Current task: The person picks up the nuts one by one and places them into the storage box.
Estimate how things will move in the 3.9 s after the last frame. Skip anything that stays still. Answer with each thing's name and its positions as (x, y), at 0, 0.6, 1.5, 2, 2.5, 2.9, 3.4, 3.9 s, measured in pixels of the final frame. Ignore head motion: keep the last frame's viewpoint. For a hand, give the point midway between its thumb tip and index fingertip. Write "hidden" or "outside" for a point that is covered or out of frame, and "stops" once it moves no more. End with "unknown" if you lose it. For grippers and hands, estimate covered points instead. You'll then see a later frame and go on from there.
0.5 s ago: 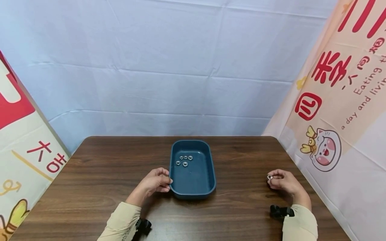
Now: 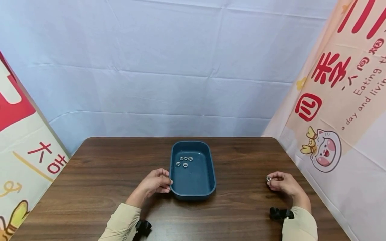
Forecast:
silver metal hex nut: (269, 179) (261, 176) (244, 169) (239, 167) (229, 163) (221, 162) (210, 158) (197, 158)
right hand: (272, 181) (264, 177) (249, 170) (244, 168) (236, 164) (227, 162) (215, 158) (202, 159)

